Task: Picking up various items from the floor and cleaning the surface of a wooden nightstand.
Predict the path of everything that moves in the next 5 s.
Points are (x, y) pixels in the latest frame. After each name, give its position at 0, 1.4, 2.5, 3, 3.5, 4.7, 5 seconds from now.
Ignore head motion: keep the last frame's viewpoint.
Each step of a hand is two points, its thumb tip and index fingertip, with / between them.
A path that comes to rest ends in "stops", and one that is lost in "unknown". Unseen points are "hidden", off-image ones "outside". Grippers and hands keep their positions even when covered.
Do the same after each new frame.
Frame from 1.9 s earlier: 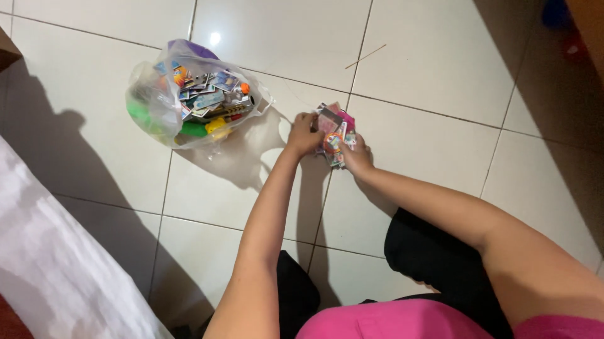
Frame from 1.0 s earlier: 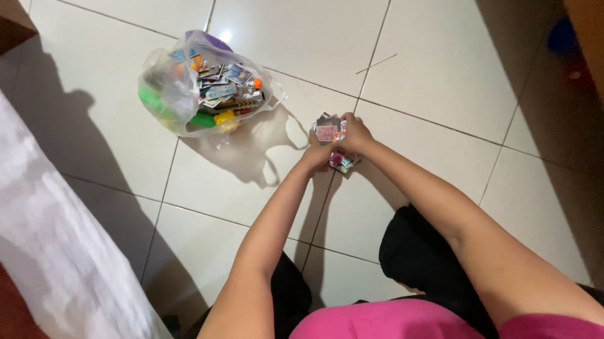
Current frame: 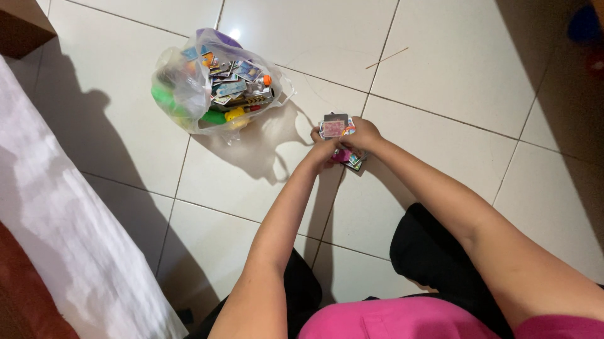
stack of assorted cards: (340, 137) (354, 91) (341, 82) (324, 79) (271, 76) hidden hidden
purple picture card: hidden (353, 148) (353, 148) (353, 148) (353, 148) (336, 133) (333, 136)
left hand: (342, 143)/(318, 128) (321, 115)/(309, 101) (221, 141)/(238, 149) (225, 181)/(206, 161) (244, 133)/(225, 99) (317, 151)/(319, 139) (308, 153)/(307, 144)
right hand: (341, 141)/(351, 130) (356, 87)/(352, 85) (345, 77)/(342, 72) (325, 72)/(321, 69) (271, 65)/(273, 59) (342, 132)/(351, 117) (338, 149)/(337, 116)

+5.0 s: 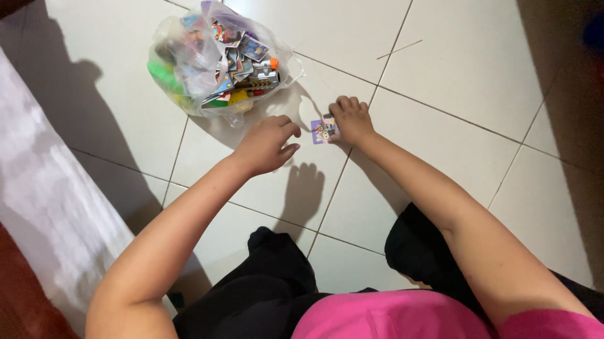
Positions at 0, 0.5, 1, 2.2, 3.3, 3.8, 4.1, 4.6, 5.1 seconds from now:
clear plastic bag of toys: (220, 61) (220, 61) (220, 61) (340, 118) hidden hidden hidden hidden hidden
purple picture card: (324, 131) (328, 129) (323, 137) (402, 86) hidden hidden hidden hidden hidden
left hand: (296, 148)/(296, 138) (275, 136)/(275, 125) (234, 88)/(229, 79) (247, 70)/(249, 90) unknown
right hand: (330, 144)/(331, 109) (334, 138)/(340, 118) (328, 141)/(330, 125) (441, 101)/(444, 93) unknown

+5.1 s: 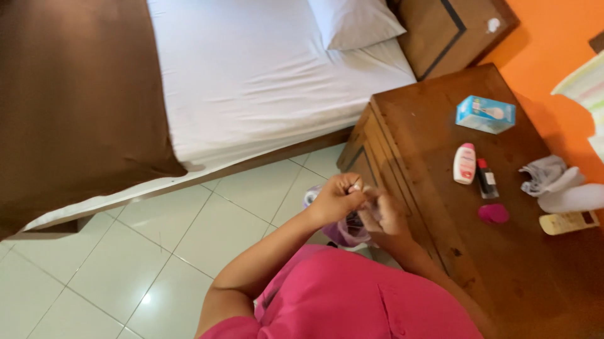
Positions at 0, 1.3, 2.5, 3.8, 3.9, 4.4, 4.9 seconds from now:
clear plastic bag of toys: (340, 224) (509, 157) (512, 208) (553, 214) (551, 214) (563, 208) (556, 218)
left hand: (363, 196)/(351, 197) (525, 136)/(520, 132) (505, 179)/(501, 175) (569, 200)/(560, 198) (565, 199)/(554, 198) (555, 206)/(545, 203) (555, 209)/(559, 203)
right hand: (356, 212)/(359, 202) (538, 180)/(536, 186) (541, 218)/(543, 222) (547, 205)/(567, 200) (545, 205)/(571, 201) (563, 208)/(566, 198) (555, 213)/(555, 209)

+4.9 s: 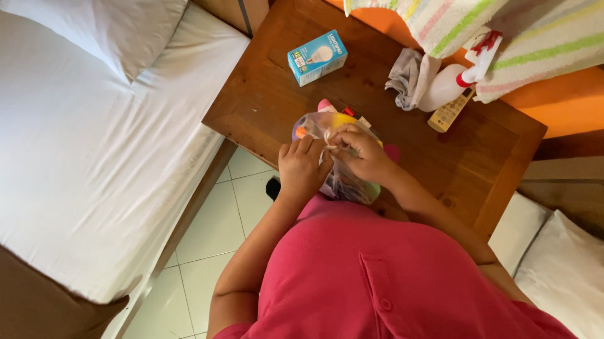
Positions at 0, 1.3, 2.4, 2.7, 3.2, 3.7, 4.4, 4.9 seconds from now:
clear plastic bag of toys: (335, 155) (338, 149) (153, 28) outside outside outside outside outside
blue light bulb box: (317, 57) (317, 57) (271, 36) (254, 12) outside outside stops
left hand: (326, 151)/(323, 145) (329, 146)/(326, 138) (147, 49)/(144, 35) (120, 10)/(121, 7) outside outside outside (217, 15)/outside
right hand: (332, 151)/(331, 145) (354, 150)/(359, 149) (264, 48)/(301, 17) (247, 33)/outside outside (294, 16)/outside outside outside

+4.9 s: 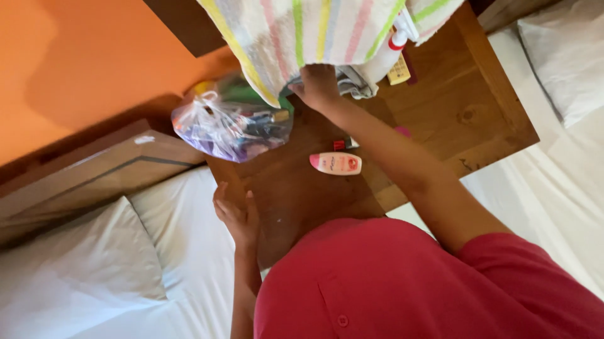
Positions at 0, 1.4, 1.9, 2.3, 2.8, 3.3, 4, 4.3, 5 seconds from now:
white plug charger: hidden hidden hidden (467, 69) (489, 94) (541, 146) stops
beige remote control: (398, 70) (398, 70) (398, 70) (398, 70) (398, 70) (418, 84) (508, 128) stops
light grey cloth: (363, 83) (363, 83) (363, 83) (363, 83) (363, 83) (363, 83) (363, 83) (342, 120) (384, 154)
darker grey cloth: (347, 82) (347, 82) (347, 82) (347, 82) (347, 82) (347, 82) (347, 82) (365, 99) (408, 141)
left hand: (250, 193)/(227, 184) (336, 194)/(310, 186) (333, 189)/(311, 182) (338, 187)/(316, 176) (335, 188)/(311, 176) (333, 190)/(305, 180) (351, 185)/(329, 170) (348, 205)/(327, 193) (389, 161)/(400, 151)
right hand: (294, 87)/(305, 76) (385, 17)/(379, 21) (402, 27)/(395, 28) (423, 70)/(433, 66) (428, 91)/(452, 69) (397, 98)/(402, 78) (367, 149)/(366, 128) (347, 125)/(339, 106) (417, 148)/(409, 131)

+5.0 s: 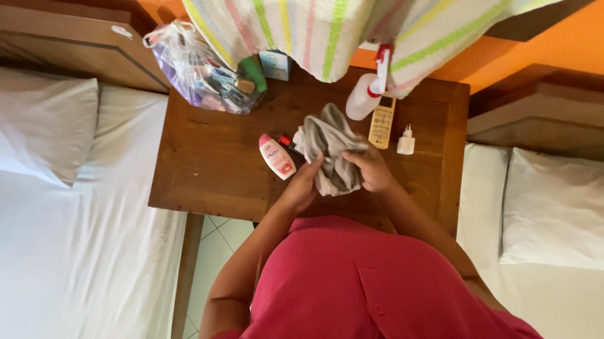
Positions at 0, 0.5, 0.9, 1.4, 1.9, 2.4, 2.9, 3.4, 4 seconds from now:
light grey cloth: (316, 151) (332, 169) (323, 174) (319, 168) (294, 145) (313, 94) hidden hidden (288, 77)
darker grey cloth: (340, 146) (366, 171) (361, 179) (387, 168) (381, 172) (372, 164) (359, 150) (358, 144) (383, 147)
left hand: (317, 157)/(332, 154) (340, 186)/(327, 154) (327, 182)/(333, 168) (316, 169)/(323, 158) (295, 141)/(299, 132) (309, 100)/(310, 89) (302, 101)/(303, 81) (291, 90)/(293, 72) (291, 102)/(291, 75)
right hand: (345, 154)/(344, 138) (351, 170)/(350, 156) (361, 156)/(355, 153) (386, 146)/(378, 143) (393, 145)/(382, 143) (401, 163)/(393, 166) (392, 168)/(388, 174) (391, 162)/(387, 164) (402, 162)/(403, 157)

